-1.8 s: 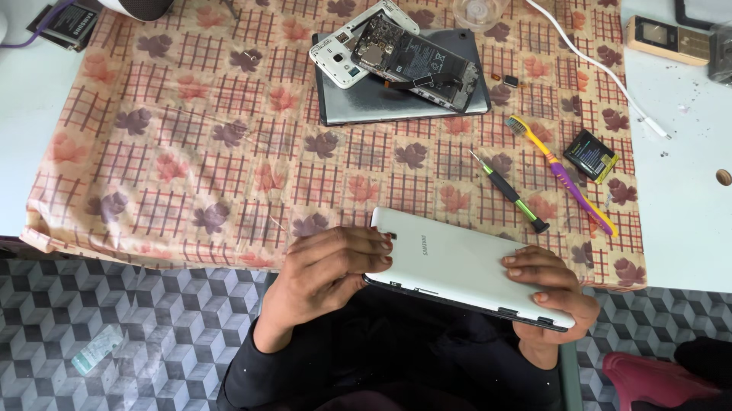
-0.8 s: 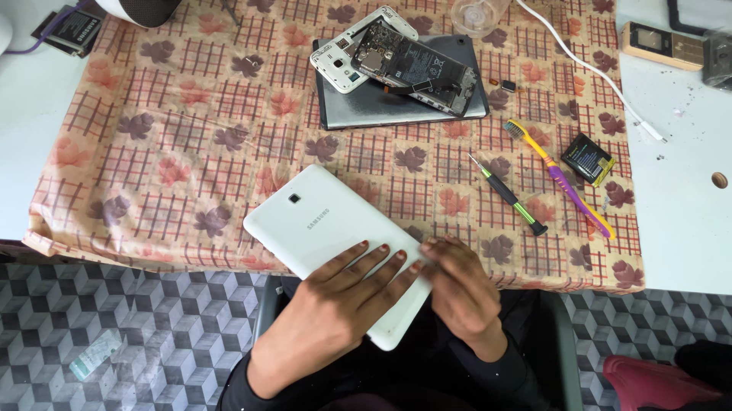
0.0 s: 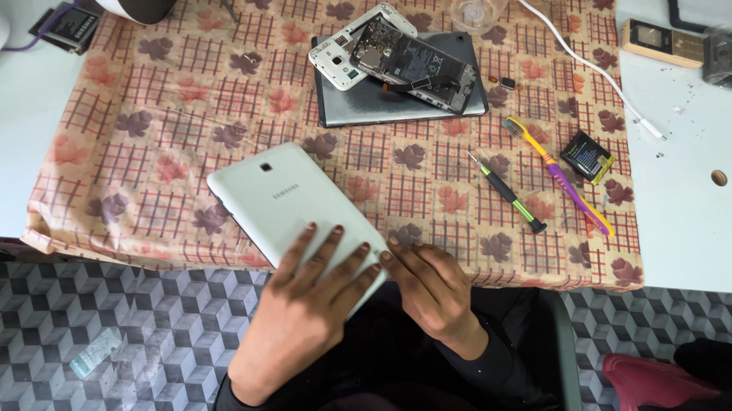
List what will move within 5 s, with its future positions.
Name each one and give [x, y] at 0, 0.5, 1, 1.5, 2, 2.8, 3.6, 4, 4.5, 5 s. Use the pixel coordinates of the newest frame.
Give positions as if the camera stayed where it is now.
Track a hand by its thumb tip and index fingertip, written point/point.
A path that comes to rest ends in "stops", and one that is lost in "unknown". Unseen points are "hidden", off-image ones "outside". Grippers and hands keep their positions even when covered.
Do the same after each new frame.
white Samsung tablet: [302, 226] [260, 185] [222, 150] [238, 144] [255, 161] stops
white phone without back cover: [356, 48] [356, 48] [356, 48] [383, 56] [366, 111] [374, 115] [389, 186] [418, 212] [450, 245] [462, 247]
black disassembled phone: [414, 65] [414, 65] [414, 65] [445, 74] [429, 112] [460, 78] [510, 71] stops
left hand: [347, 291]/[377, 268] [286, 254]/[302, 240] [202, 233]/[218, 208] [219, 221]/[232, 186] [396, 223]/[387, 179] [399, 231]/[386, 184] [405, 238]/[389, 194] [440, 287]/[440, 246] [522, 307]/[524, 281] [543, 306]/[561, 244]
right hand: [396, 262]/[389, 253] [403, 266]/[396, 258] [470, 213]/[456, 174] [407, 109]/[377, 86] [439, 121]/[396, 98] [455, 118]/[459, 56] [460, 224]/[409, 217] [507, 274]/[495, 255] [554, 321]/[574, 280] [636, 295]/[708, 240]

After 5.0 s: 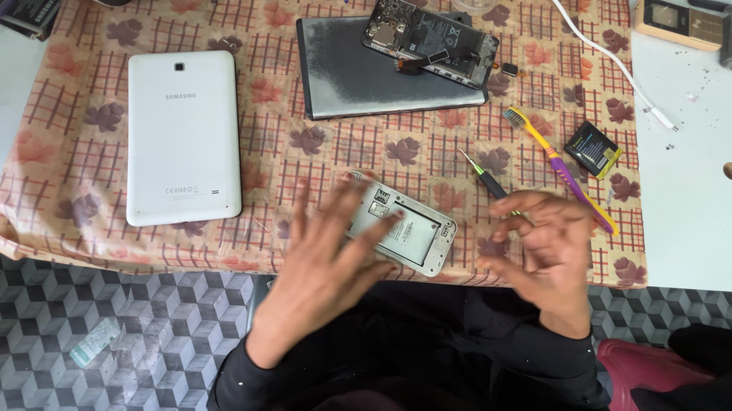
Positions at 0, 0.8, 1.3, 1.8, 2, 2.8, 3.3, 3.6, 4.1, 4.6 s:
white phone without back cover: [397, 225] [407, 243] [386, 233] [383, 233] [383, 235] [370, 225] [360, 232] [357, 231] [352, 228] [353, 223]
black and green screwdriver: [496, 191] [496, 191] [496, 191] [496, 191] [496, 191] [496, 191] [496, 191] [436, 207] [478, 210] [439, 196]
left hand: [395, 270]/[396, 214] [407, 277]/[343, 186] [416, 278]/[413, 262] [396, 276]/[403, 261] [399, 276]/[405, 259] [393, 273]/[390, 250] [392, 270]/[404, 245] [390, 265]/[395, 255] [390, 260]/[392, 247] [397, 266]/[391, 246]
right hand: [477, 261]/[525, 211] [442, 297]/[444, 274] [419, 279]/[429, 258] [410, 281]/[422, 261] [413, 277]/[423, 262] [410, 265]/[407, 250] [454, 256]/[451, 233] [453, 220]/[452, 197] [508, 215]/[525, 206] [444, 213]/[466, 180]

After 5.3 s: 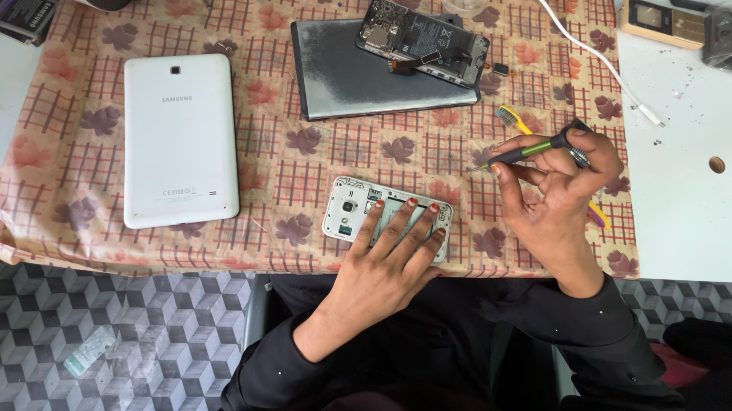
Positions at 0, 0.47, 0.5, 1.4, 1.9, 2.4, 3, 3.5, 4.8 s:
white phone without back cover: [387, 218] [386, 215] [386, 215] [388, 212] [383, 209] [380, 213] [380, 214] [382, 213] [369, 206]
black and green screwdriver: [526, 152] [516, 166] [511, 168] [506, 166] [490, 176] [489, 190] [485, 186] [480, 183] [440, 165]
left hand: [438, 272]/[436, 234] [439, 270]/[435, 229] [439, 270]/[435, 229] [440, 268]/[435, 226] [452, 272]/[439, 200] [446, 255]/[427, 197] [446, 255]/[426, 197] [430, 258]/[410, 208] [416, 246]/[401, 212]
right hand: [503, 164]/[564, 131] [494, 186]/[566, 144] [490, 190]/[562, 145] [482, 191]/[554, 142] [471, 199]/[531, 163] [475, 205]/[536, 175] [469, 200]/[528, 170] [468, 199]/[521, 164] [427, 176]/[475, 141]

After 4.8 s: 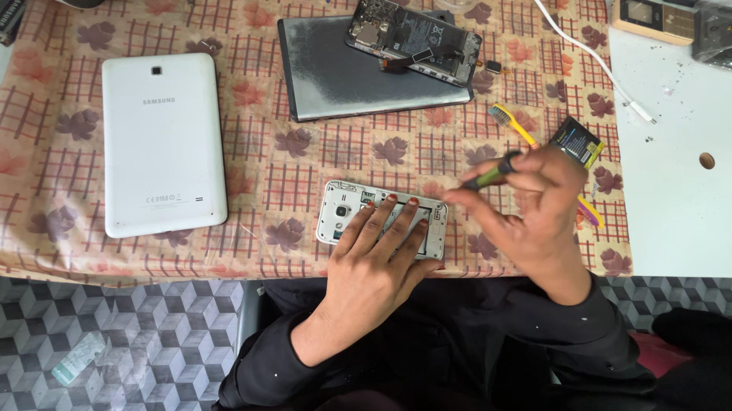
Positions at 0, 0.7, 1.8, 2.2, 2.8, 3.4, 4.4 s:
white phone without back cover: [382, 220] [381, 224] [389, 220] [392, 218] [412, 201] stops
black and green screwdriver: [485, 178] [474, 175] [495, 142] [495, 142] [431, 196] [413, 199] [407, 214]
left hand: [439, 265]/[419, 226] [435, 266]/[418, 229] [353, 248]/[335, 195] [359, 247]/[339, 196] [372, 238]/[364, 189] [368, 235]/[359, 194] [360, 239]/[360, 223]
right hand: [453, 186]/[520, 146] [471, 188]/[509, 166] [475, 158]/[527, 131] [479, 156]/[538, 131] [417, 218]/[477, 167] [398, 217]/[449, 175] [394, 232]/[445, 199]

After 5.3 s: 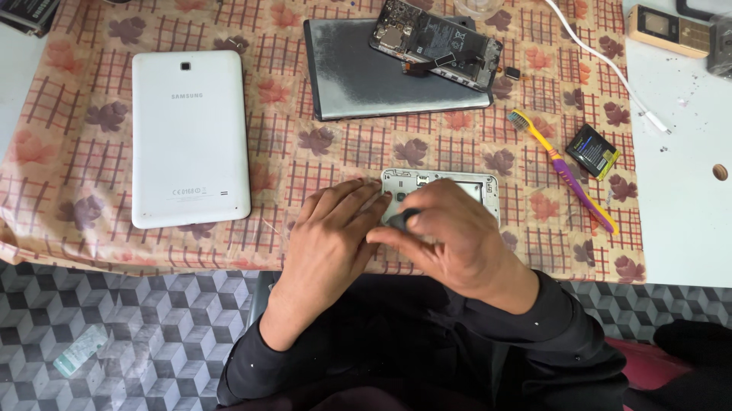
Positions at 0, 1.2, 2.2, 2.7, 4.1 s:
black and green screwdriver: [403, 218] [389, 226] [405, 209] [403, 207] [414, 208]
left hand: [380, 236]/[384, 196] [376, 239]/[376, 212] [373, 230]/[379, 222] [361, 230]/[377, 217] [383, 231]/[381, 223]
right hand: [380, 239]/[408, 214] [389, 241]/[399, 227] [409, 224]/[424, 194] [409, 221]/[424, 191] [423, 215]/[446, 187]

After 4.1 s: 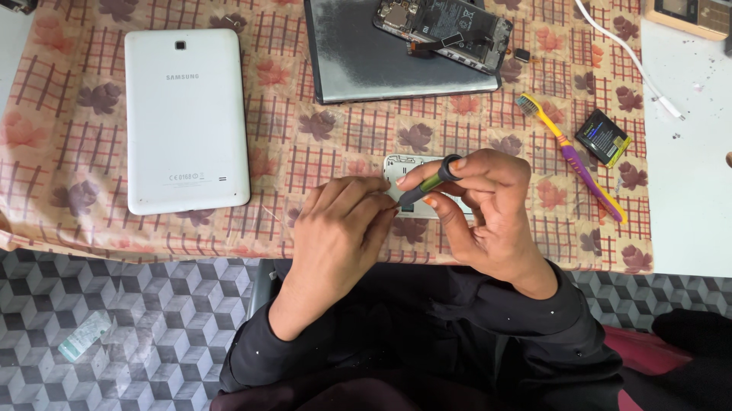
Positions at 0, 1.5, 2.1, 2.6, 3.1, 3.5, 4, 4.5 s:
white phone without back cover: [443, 190] [437, 188] [434, 190] [434, 191] [428, 191] [407, 197] stops
black and green screwdriver: [424, 186] [401, 210] [396, 216] [428, 188] [551, 177] [541, 185] [543, 198] [553, 221]
left hand: [389, 212]/[388, 203] [363, 221]/[377, 196] [357, 218]/[375, 198] [366, 213]/[375, 194] [360, 210]/[361, 198] [343, 212]/[335, 208] [400, 244]/[389, 244] [450, 240]/[442, 218]
right hand: [433, 194]/[460, 163] [385, 226]/[407, 205] [384, 223]/[419, 191] [409, 198]/[437, 165] [541, 178]/[633, 159] [543, 185]/[600, 166] [534, 208]/[659, 181] [540, 222]/[620, 213]

